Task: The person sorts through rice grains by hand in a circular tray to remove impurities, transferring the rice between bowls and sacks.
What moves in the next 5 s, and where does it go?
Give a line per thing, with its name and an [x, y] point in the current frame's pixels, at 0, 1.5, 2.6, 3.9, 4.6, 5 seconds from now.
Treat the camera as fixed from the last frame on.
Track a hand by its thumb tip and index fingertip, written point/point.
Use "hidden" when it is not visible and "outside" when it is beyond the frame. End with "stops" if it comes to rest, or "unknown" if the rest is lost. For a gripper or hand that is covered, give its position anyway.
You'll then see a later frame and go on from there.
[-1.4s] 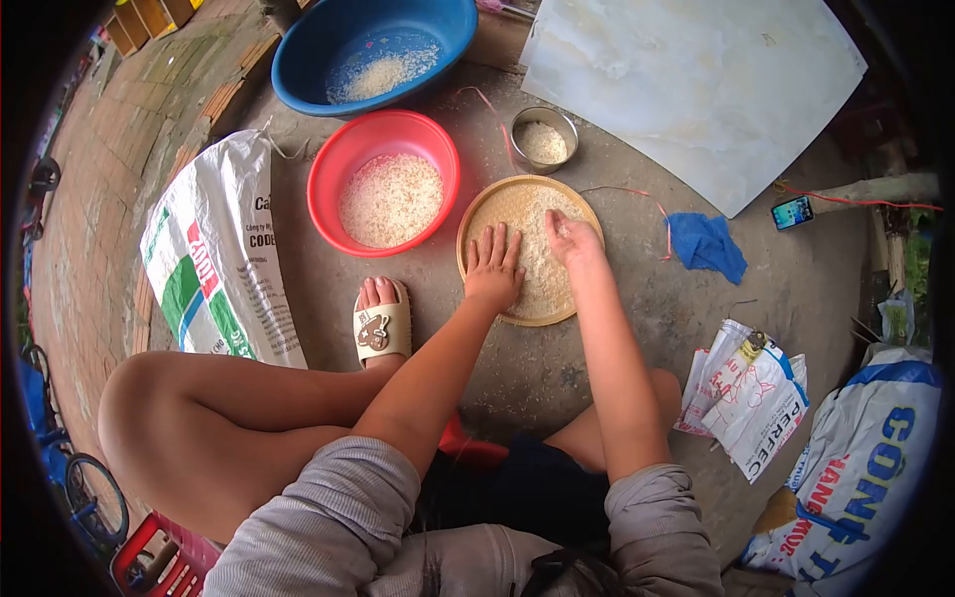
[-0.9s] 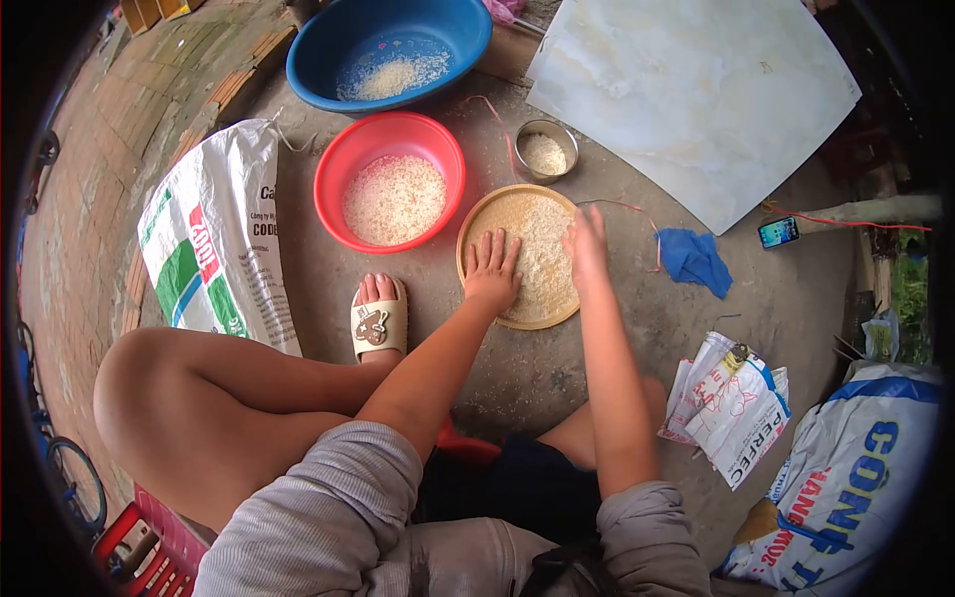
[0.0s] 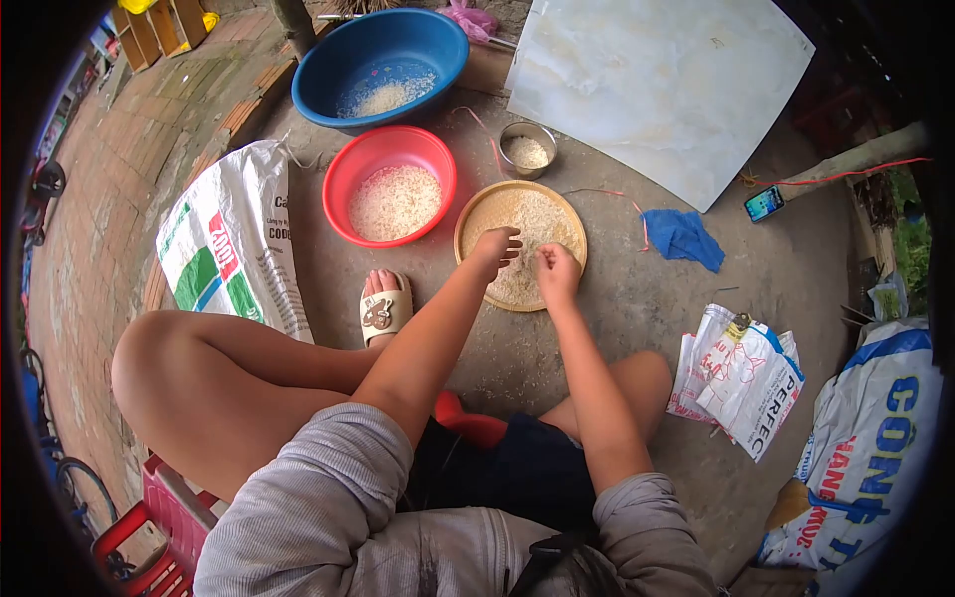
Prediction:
left hand: [512, 230]/[519, 233] [491, 220]/[511, 221] [588, 240]/[580, 223] [271, 4]/[379, 100] [512, 210]/[510, 208] [499, 252]/[498, 246]
right hand: [540, 253]/[542, 250] [545, 257]/[550, 243] [569, 238]/[549, 229] [582, 225]/[569, 218] [560, 235]/[545, 231] [554, 238]/[538, 236]

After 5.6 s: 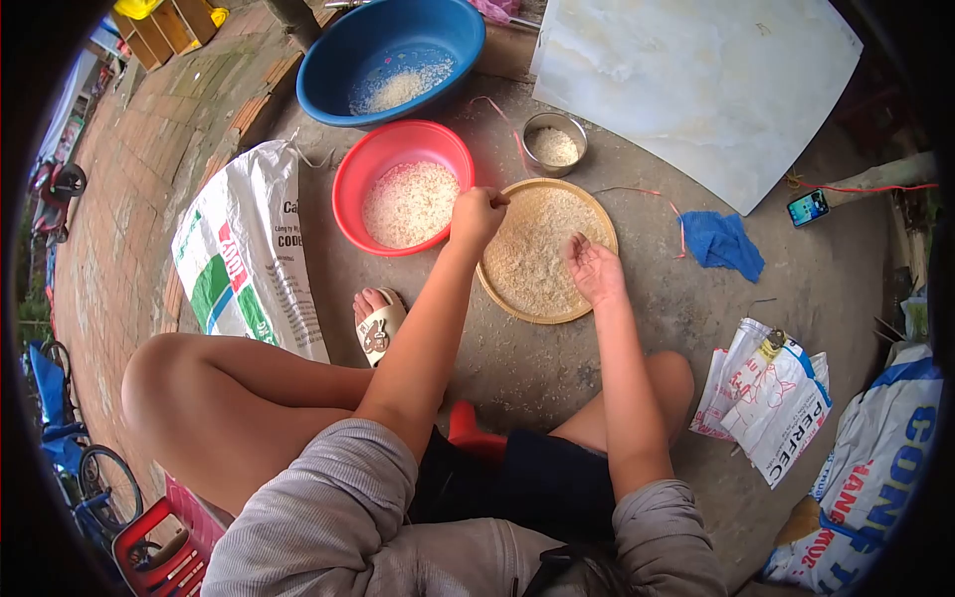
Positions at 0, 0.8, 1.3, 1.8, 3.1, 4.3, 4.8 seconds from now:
left hand: [505, 208]/[506, 201] [534, 254]/[537, 245] [541, 251]/[546, 238] [535, 257]/[538, 252] [558, 258]/[559, 247] [569, 281]/[570, 272] [550, 262]/[547, 247]
right hand: [591, 242]/[577, 236] [585, 259]/[568, 254] [585, 258]/[571, 255] [583, 260]/[568, 257] [587, 256]/[571, 251] [573, 256]/[564, 254] [578, 263]/[561, 259]

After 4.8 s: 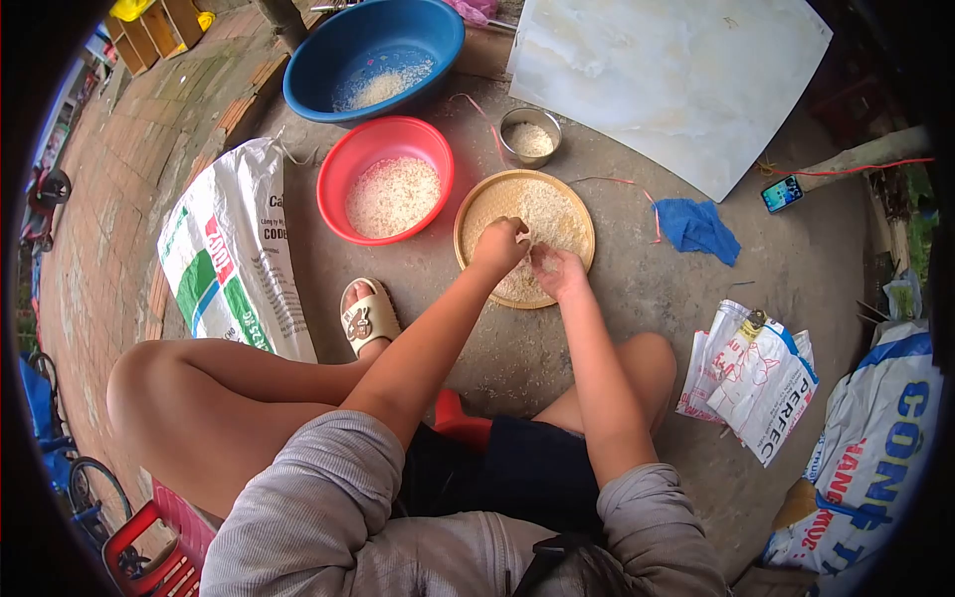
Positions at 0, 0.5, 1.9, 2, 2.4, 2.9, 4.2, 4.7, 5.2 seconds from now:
left hand: [528, 246]/[525, 233] [513, 263]/[512, 258] [533, 210]/[552, 209] [534, 210]/[552, 209] [531, 212]/[545, 217] [478, 225]/[489, 233] [509, 182]/[512, 189] [505, 172]/[521, 171] [525, 105]/[540, 106]
right hand: [556, 248]/[539, 245] [559, 250]/[542, 247] [534, 222]/[529, 215] [533, 222]/[529, 215] [532, 223]/[528, 218] [551, 241]/[562, 220] [536, 247]/[567, 226] stops

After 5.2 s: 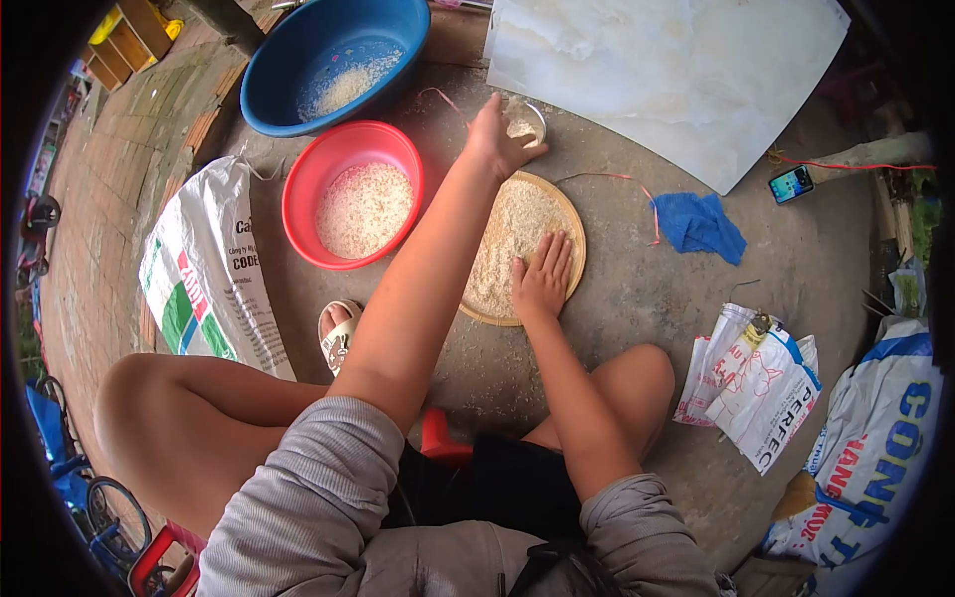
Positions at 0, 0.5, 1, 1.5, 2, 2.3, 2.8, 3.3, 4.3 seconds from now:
left hand: [497, 103]/[516, 102] [497, 218]/[496, 217] [508, 270]/[503, 260] [498, 243]/[519, 248] [483, 237]/[503, 237] [487, 240]/[506, 242] [508, 240]/[530, 242] [524, 227]/[543, 237] [521, 230]/[523, 234]
right hand: [520, 258]/[554, 234] [524, 260]/[554, 236] [531, 282]/[533, 270] [511, 267]/[508, 259] [539, 284]/[539, 275] [533, 264]/[532, 260] [506, 266]/[504, 257] [557, 241]/[548, 238] [551, 245]/[536, 244]

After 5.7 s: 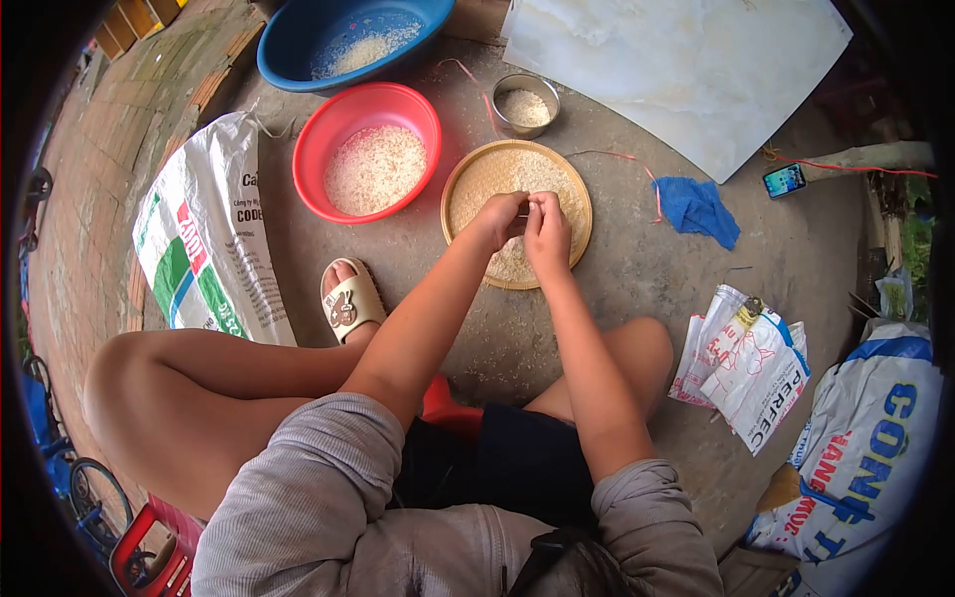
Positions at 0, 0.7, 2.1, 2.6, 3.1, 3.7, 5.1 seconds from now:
round yellow woven tray of rice: [516, 215] [518, 215] [540, 225] [568, 148] [552, 135] [571, 136] [650, 158]
left hand: [524, 194]/[538, 201] [452, 217]/[438, 207] [467, 203]/[457, 214] [469, 96]/[467, 110] [425, 74]/[434, 83] [437, 64]/[447, 77] [492, 59]/[490, 81]
right hand: [534, 204]/[536, 200] [573, 241]/[590, 234] [611, 246]/[612, 255] [663, 193]/[660, 189] [683, 195]/[680, 170] [708, 205]/[702, 177] [779, 250]/[779, 209]

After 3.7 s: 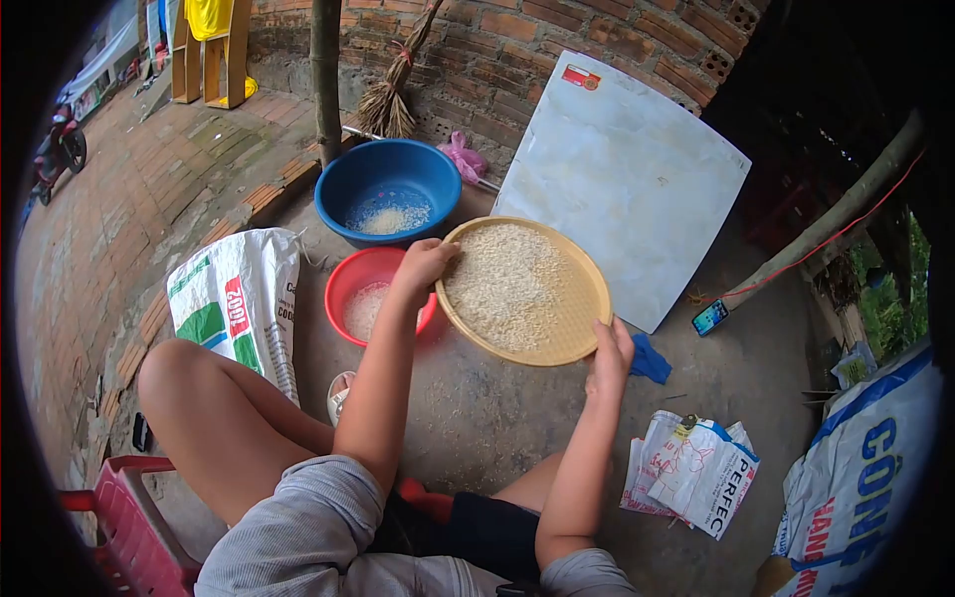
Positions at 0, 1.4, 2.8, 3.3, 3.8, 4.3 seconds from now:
round yellow woven tray of rice: [522, 291] [557, 297] [535, 293] [564, 303] [518, 290] [474, 284]
left hand: [459, 246]/[462, 254] [488, 248]/[485, 259] [466, 246]/[467, 254] [501, 258]/[500, 266] [450, 246]/[451, 253] [403, 235]/[407, 241]
right hand: [599, 320]/[599, 308] [640, 330]/[642, 311] [617, 328]/[627, 313] [637, 336]/[644, 319] [598, 326]/[612, 312] [554, 322]/[578, 301]

